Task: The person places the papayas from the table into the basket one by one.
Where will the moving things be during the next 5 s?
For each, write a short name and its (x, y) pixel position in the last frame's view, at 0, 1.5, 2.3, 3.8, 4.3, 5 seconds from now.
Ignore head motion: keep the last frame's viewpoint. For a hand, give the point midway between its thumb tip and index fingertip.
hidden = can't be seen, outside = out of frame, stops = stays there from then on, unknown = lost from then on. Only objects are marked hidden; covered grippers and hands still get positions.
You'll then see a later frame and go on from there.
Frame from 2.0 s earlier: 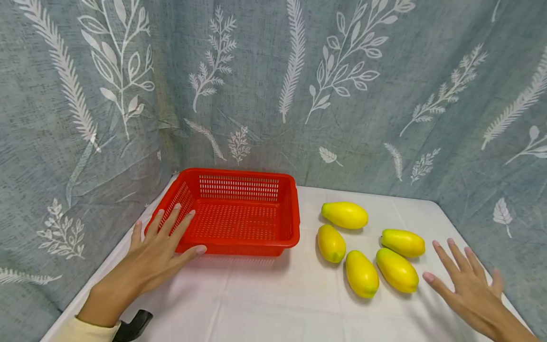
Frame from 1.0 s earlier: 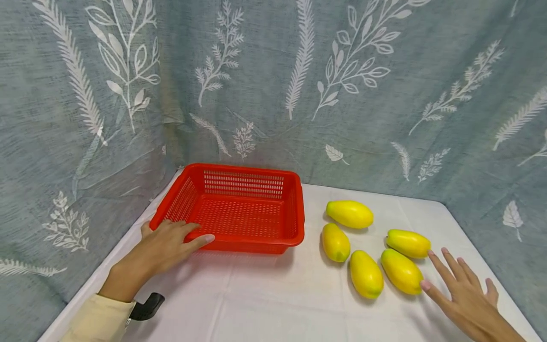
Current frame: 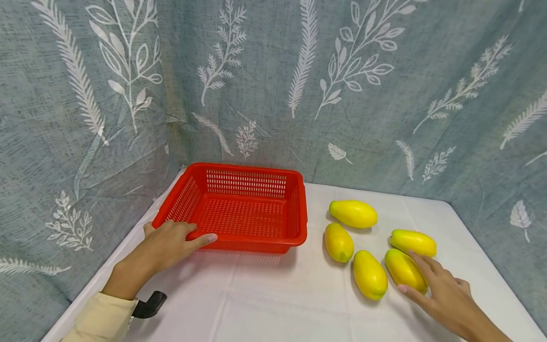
yellow papaya: (406, 272) (408, 264) (346, 234) (220, 210) (212, 215) (209, 216)
right hand: (388, 263) (389, 256) (331, 229) (211, 206) (203, 217) (203, 213)

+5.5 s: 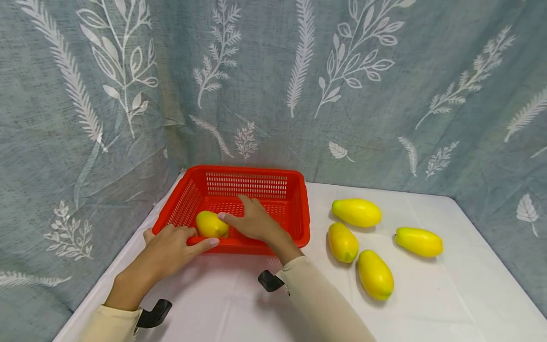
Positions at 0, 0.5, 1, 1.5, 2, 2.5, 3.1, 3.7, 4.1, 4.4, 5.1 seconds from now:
yellow papaya: (375, 276) (375, 276) (375, 276) (375, 276) (375, 276) (377, 274) (376, 274) (379, 272) (359, 263) (333, 251) (269, 220)
right hand: (221, 204) (269, 203) (348, 236) (378, 264) (369, 261) (359, 261) (359, 262) (361, 260) (341, 250) (316, 240) (257, 213)

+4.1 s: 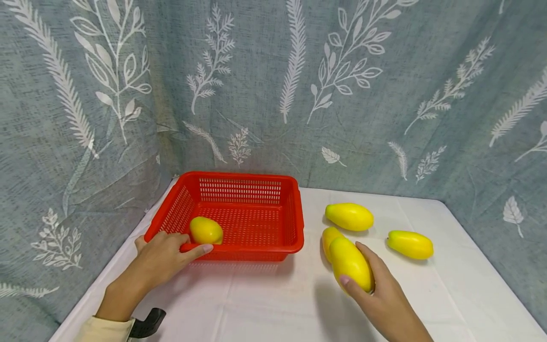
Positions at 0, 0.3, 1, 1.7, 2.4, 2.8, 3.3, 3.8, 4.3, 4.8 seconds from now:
yellow papaya: (351, 265) (326, 254) (263, 224) (234, 216) (232, 224) (230, 226) (230, 228) stops
right hand: (334, 254) (310, 243) (251, 217) (224, 212) (222, 223) (220, 225) (219, 226) (238, 213) (279, 219) (326, 238)

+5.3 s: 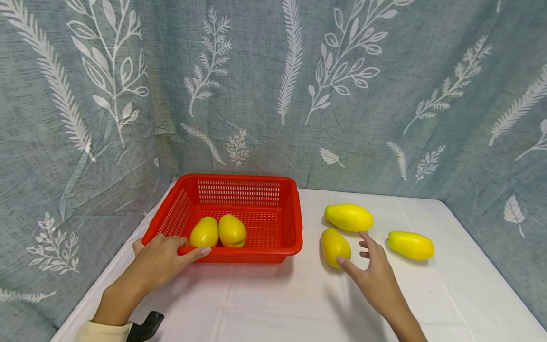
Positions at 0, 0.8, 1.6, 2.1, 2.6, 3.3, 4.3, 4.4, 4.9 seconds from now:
yellow papaya: (336, 249) (335, 247) (339, 246) (339, 246) (323, 238) (279, 223) (256, 221) (255, 223) (257, 229)
right hand: (337, 241) (322, 238) (324, 240) (325, 238) (308, 229) (267, 218) (247, 220) (246, 222) (247, 229)

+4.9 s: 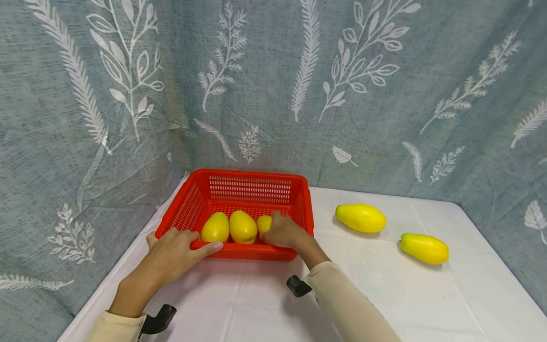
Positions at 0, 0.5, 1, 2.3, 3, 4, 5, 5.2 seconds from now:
yellow papaya: (425, 249) (425, 249) (425, 249) (425, 249) (425, 249) (425, 247) (419, 243) (414, 239)
right hand: (258, 226) (257, 230) (256, 218) (389, 256) (431, 255) (418, 241) (404, 239) (398, 235)

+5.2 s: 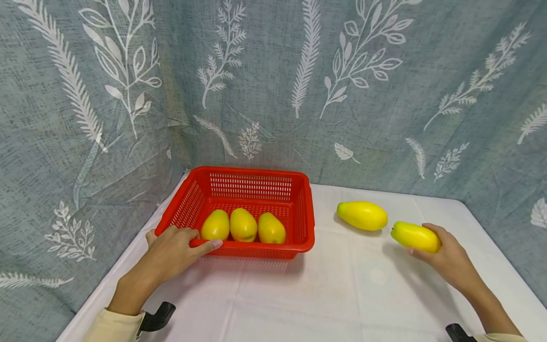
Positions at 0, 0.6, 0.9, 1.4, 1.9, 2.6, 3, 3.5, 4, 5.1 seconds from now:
yellow papaya: (416, 237) (373, 221) (349, 213) (306, 202) (285, 203) (280, 212) (277, 221) (277, 223) stops
right hand: (401, 233) (358, 218) (336, 211) (296, 203) (274, 205) (271, 212) (268, 217) (268, 221) (271, 218) (361, 226)

